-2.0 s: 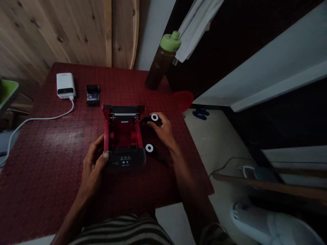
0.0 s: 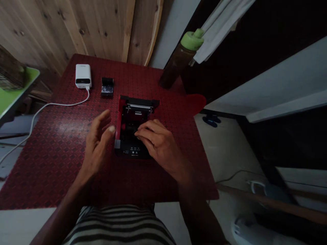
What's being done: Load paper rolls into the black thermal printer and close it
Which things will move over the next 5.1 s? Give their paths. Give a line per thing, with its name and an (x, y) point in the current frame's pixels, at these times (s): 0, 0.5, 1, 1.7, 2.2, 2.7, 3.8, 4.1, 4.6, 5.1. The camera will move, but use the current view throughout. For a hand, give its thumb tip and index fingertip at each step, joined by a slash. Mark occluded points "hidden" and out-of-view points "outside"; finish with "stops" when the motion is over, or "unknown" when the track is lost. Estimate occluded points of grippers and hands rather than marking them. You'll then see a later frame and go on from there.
black paper roll with white end: (132, 130) hidden hidden hidden (134, 131) (134, 131) (130, 124) (143, 130) (157, 116) (157, 117)
left hand: (113, 125)/(109, 111) (125, 123)/(120, 114) (125, 132)/(119, 118) (120, 139)/(118, 125) (122, 138)/(118, 125) (119, 138)/(118, 126) (122, 143)/(117, 126) stops
right hand: (137, 134)/(131, 139) (144, 145)/(136, 145) (141, 146)/(134, 143) (141, 158)/(159, 138) (140, 159)/(155, 141) (151, 155)/(155, 142) (131, 126)/(126, 121) (141, 135)/(139, 130) (154, 117)/(157, 115) (164, 141)/(162, 137)

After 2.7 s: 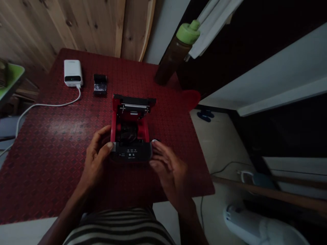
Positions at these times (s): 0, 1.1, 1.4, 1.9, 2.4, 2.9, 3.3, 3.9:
black paper roll with white end: (155, 142) (155, 142) (155, 142) (155, 142) (155, 142) (167, 136) (127, 130) (127, 132)
black paper roll with white end: (129, 131) (125, 124) (139, 132) (153, 114) stops
left hand: (113, 140)/(112, 127) (118, 145)/(111, 127) (117, 145)/(111, 127) (115, 145)/(110, 126) (115, 145)/(110, 126) (117, 146)/(113, 127) stops
right hand: (148, 157)/(152, 142) (127, 126)/(121, 121) (137, 137)/(134, 131) (150, 116)/(153, 113) (161, 139)/(158, 135) (164, 141)/(160, 132) (132, 134)/(126, 134) (131, 131)/(119, 132)

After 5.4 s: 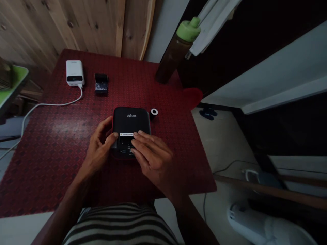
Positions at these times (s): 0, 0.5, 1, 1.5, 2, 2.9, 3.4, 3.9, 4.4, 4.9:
black paper roll with white end: hidden hidden hidden hidden hidden (128, 131) (136, 130) (144, 129) (156, 141) (156, 140)
left hand: (119, 131)/(115, 118) (116, 138)/(113, 124) (117, 139)/(114, 126) (117, 138)/(113, 126) (118, 141)/(113, 127) stops
right hand: (135, 147)/(127, 142) (136, 160)/(155, 132) (134, 163)/(149, 139) (136, 162)/(149, 136) (136, 164)/(150, 136) (138, 127)/(129, 126) (132, 129)/(127, 132) (147, 133)/(142, 130) (154, 145)/(150, 138) (168, 124)/(163, 118)

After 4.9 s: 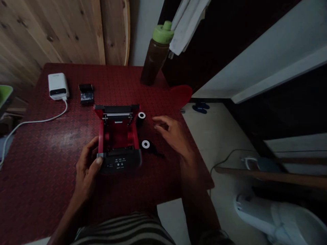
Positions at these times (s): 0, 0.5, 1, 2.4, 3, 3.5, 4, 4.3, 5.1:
black and red thermal printer: (119, 140) (120, 141) (119, 141) (119, 141) (117, 146) (118, 145) stops
black paper roll with white end: (142, 117) (159, 118) (116, 140) (116, 142) hidden hidden hidden hidden (118, 142)
left hand: (102, 155)/(100, 138) (101, 155)/(100, 138) (102, 156)/(101, 140) (96, 154)/(98, 139) (100, 116)/(100, 124) (106, 145)/(102, 130) (100, 148)/(99, 135) (103, 152)/(101, 137) (103, 151)/(100, 138)
right hand: (156, 127)/(150, 121) (152, 123)/(152, 116) (121, 144)/(114, 143) (120, 144)/(117, 152) (125, 154)/(117, 154) (126, 155)/(119, 156) (132, 165)/(132, 149) (130, 171)/(138, 153) (131, 169)/(135, 153)

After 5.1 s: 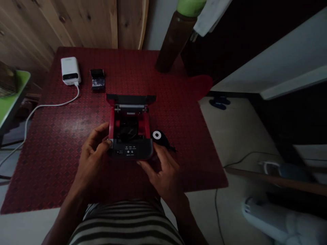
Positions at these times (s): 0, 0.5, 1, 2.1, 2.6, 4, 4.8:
black paper roll with white end: (157, 136) (157, 136) (157, 136) (157, 136) (157, 136) (128, 127) (124, 127)
black paper roll with white end: (129, 129) (129, 129) (126, 122) (163, 91) (154, 101) stops
left hand: (113, 137)/(110, 124) (106, 137)/(111, 127) (109, 137)/(111, 127) stops
right hand: (140, 157)/(146, 142) (133, 125)/(126, 129) (128, 125)/(124, 122) (156, 94)/(161, 92) (158, 114)/(159, 106) (133, 128)/(126, 129) (127, 133)/(126, 141)

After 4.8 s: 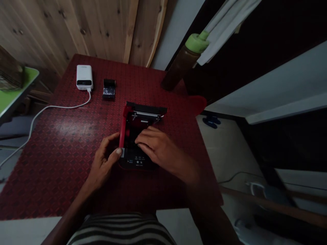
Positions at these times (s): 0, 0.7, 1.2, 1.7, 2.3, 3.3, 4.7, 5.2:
black paper roll with white end: (134, 137) hidden hidden hidden hidden (138, 140) (173, 146) (162, 148)
left hand: (122, 147)/(121, 135) (130, 113)/(132, 116) (128, 140)/(125, 123) (127, 141)/(124, 124) (126, 147)/(121, 132) (123, 145)/(121, 132) stops
right hand: (136, 143)/(135, 151) (147, 151)/(137, 152) (146, 153)/(139, 156) (141, 159)/(136, 155) (139, 167)/(151, 150) (166, 160)/(165, 145) (171, 150)/(172, 141) (172, 158)/(166, 141)

